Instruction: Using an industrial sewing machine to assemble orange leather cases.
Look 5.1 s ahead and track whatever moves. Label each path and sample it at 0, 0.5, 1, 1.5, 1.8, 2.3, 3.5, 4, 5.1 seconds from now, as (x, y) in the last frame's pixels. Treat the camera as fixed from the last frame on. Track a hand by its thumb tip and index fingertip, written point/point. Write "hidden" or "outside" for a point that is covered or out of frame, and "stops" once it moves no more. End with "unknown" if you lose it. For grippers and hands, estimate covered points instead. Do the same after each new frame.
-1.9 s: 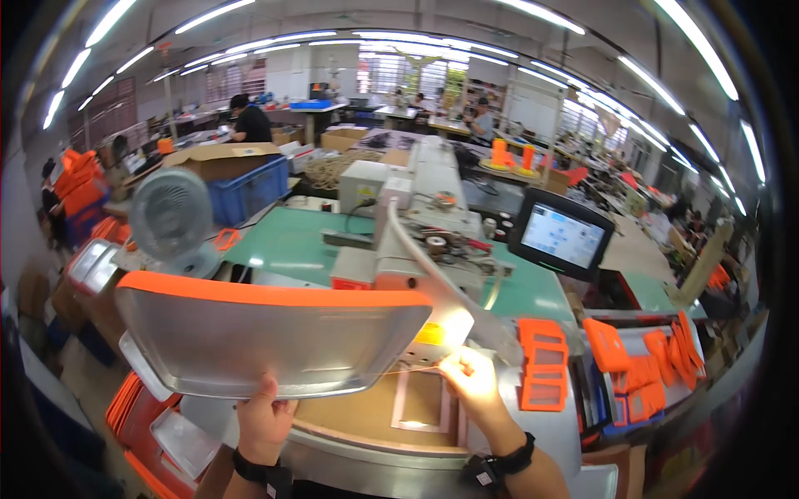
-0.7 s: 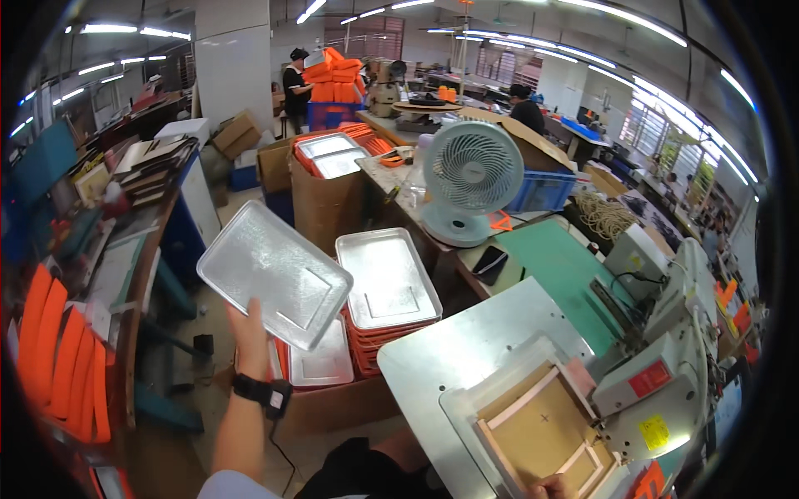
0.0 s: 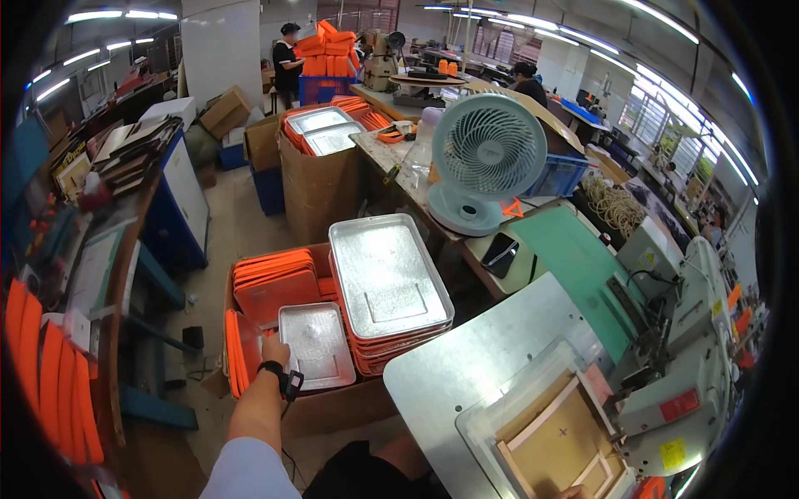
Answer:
orange case panel with silver lining: (247, 349) (264, 362) hidden hidden hidden hidden hidden hidden hidden
small orange window frame: outside outside outside outside outside (591, 492) (566, 493) stops
left hand: (285, 343)/(284, 336) (348, 348)/(358, 326) (560, 462)/(548, 466) (571, 403)/(561, 417) (569, 383)/(569, 381) (540, 480)/(564, 475) (552, 489)/(581, 474) (551, 490)/(579, 476) outside
right hand: (558, 498)/outside outside outside outside unknown

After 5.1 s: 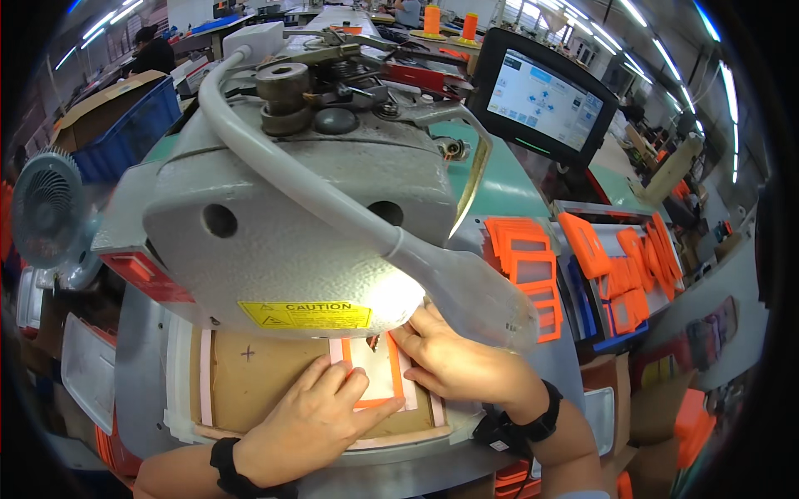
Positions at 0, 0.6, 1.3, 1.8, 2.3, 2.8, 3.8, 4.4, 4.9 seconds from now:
small orange window frame: (372, 372) (373, 358) (372, 355) (372, 355) (372, 355) (372, 355) hidden hidden hidden
orange case panel with silver lining and white cross: (595, 420) (595, 420) (579, 428) (625, 428) (623, 428) (348, 478) (315, 368) stops
left hand: (364, 421)/(398, 401) (337, 416)/(369, 393) (316, 401)/(346, 393) (328, 405)/(353, 398) (364, 474)/(387, 459) outside (251, 430)/(265, 424) (297, 418)/(290, 398) (329, 405)/(333, 351)
right hand: (413, 375)/(397, 335) (496, 367)/(501, 315) (519, 445)/(531, 446) (639, 451)/(640, 451) (678, 466)/(674, 460) (493, 449)/(488, 438) (447, 406)/(425, 368) (431, 420)/(416, 370) unknown

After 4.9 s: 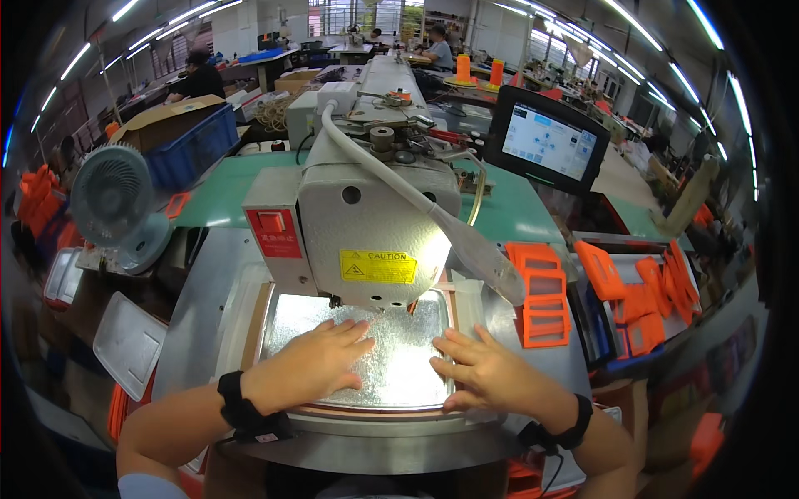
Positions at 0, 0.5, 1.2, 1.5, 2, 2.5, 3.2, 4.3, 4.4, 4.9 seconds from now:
orange case panel with silver lining and white cross: (358, 349) (360, 350) (358, 356) (356, 367) (357, 356) (357, 360) (355, 355) (358, 356) (355, 355) (350, 354)
left hand: (363, 386)/(371, 341) (369, 415)/(379, 363) (367, 420)/(389, 377) (372, 426)/(394, 381) (372, 418)/(394, 372) (368, 424)/(393, 376) (371, 417)/(392, 360) unknown

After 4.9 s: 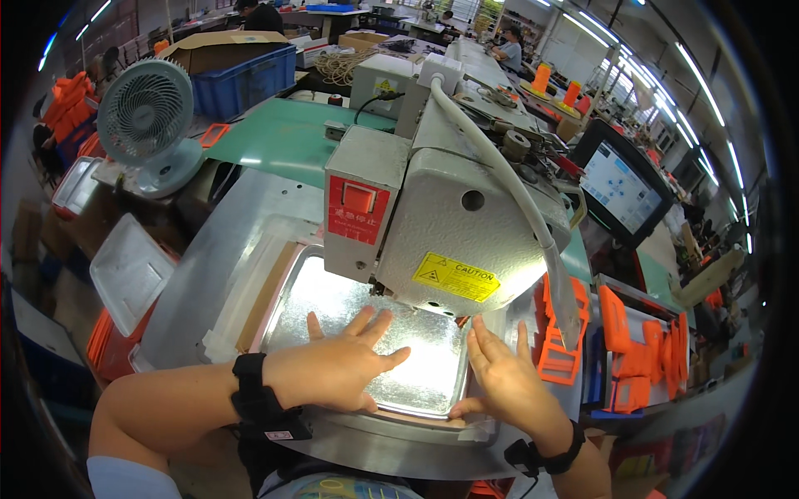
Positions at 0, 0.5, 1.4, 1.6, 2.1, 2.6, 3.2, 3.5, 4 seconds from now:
orange case panel with silver lining and white cross: (367, 341) (367, 343) (339, 317) (344, 308) (367, 323) (397, 326) (400, 329) (403, 316) (382, 335)
left hand: (371, 408)/(405, 353) (372, 410)/(406, 355) (333, 380)/(371, 328) (336, 367)/(369, 318) (349, 339)/(359, 303) (369, 332)/(361, 298) (390, 341)/(389, 311) (389, 341)/(396, 293) (305, 330)/(291, 287)
right hand: (452, 418)/(475, 332) (455, 420)/(477, 335) (417, 398)/(445, 329) (419, 384)/(441, 321) (443, 338)/(437, 290) (472, 316)/(448, 268) (466, 330)/(463, 277) (462, 354)/(474, 268) (453, 392)/(478, 346)

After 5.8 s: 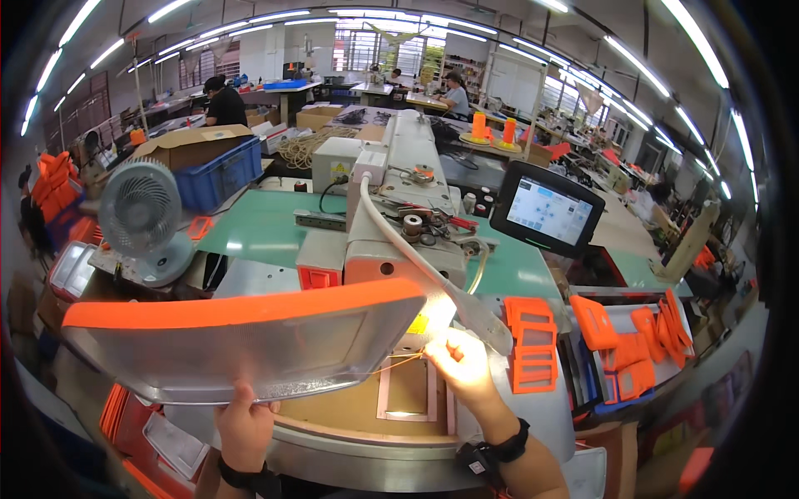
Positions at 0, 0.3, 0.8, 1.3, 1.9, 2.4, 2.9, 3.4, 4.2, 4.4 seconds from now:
orange case panel with silver lining and white cross: (247, 346) (191, 344) (186, 350) (107, 411) (116, 416) (120, 419) (85, 436) (109, 435) (125, 451) (125, 451)
left hand: (238, 384)/(236, 368) (218, 388)/(215, 380) (213, 390)/(215, 383) (170, 391)/(196, 361) (173, 395)/(194, 365) (172, 397)/(191, 367) (132, 407)/(142, 381) (125, 457)/(127, 454) (150, 452)/(149, 451) (119, 420)/(110, 412)
right hand: (429, 349)/(427, 351) (378, 417)/(374, 416) (365, 475)/(351, 470) (371, 467)/(358, 466) (373, 464)/(360, 462) (381, 460)/(366, 459) (382, 460)/(367, 458) (381, 462)/(365, 462) (369, 476)/(352, 467) (371, 496)/(351, 484)

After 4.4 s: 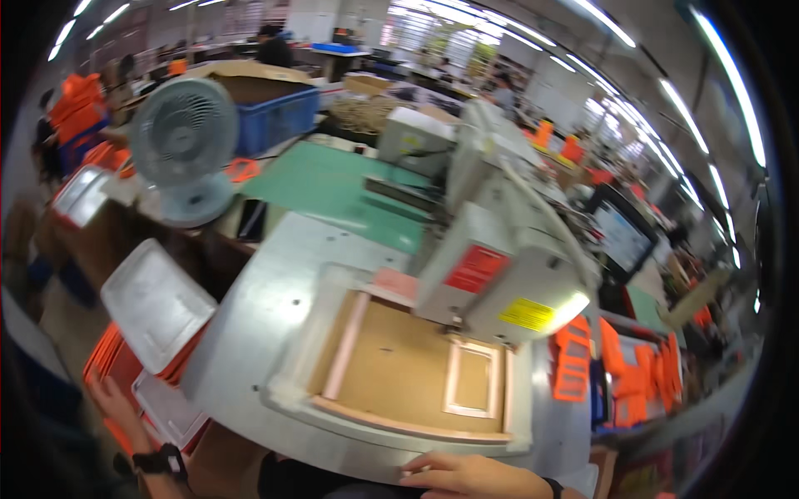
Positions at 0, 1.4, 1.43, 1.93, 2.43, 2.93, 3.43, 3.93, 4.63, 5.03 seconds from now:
small orange window frame: (569, 384) (522, 368) (515, 372) (474, 382) (469, 382) (468, 387) (466, 383) (468, 381) stops
left hand: (108, 382)/(97, 370) (420, 398)/(438, 382) (421, 395)/(438, 380) (416, 393)/(441, 379) (425, 398)/(450, 377) (438, 397)/(459, 376) (445, 424)/(474, 406) (440, 425)/(464, 409) (436, 418)/(463, 410) (449, 416)/(469, 408)
right hand: (430, 496)/(411, 484) (542, 377)/(538, 369) (534, 378)/(529, 368) (487, 374)/(482, 363) (473, 381)/(477, 370) (482, 383)/(483, 366) (478, 402)/(480, 367) (481, 406)/(481, 374) (533, 405)/(538, 375) outside

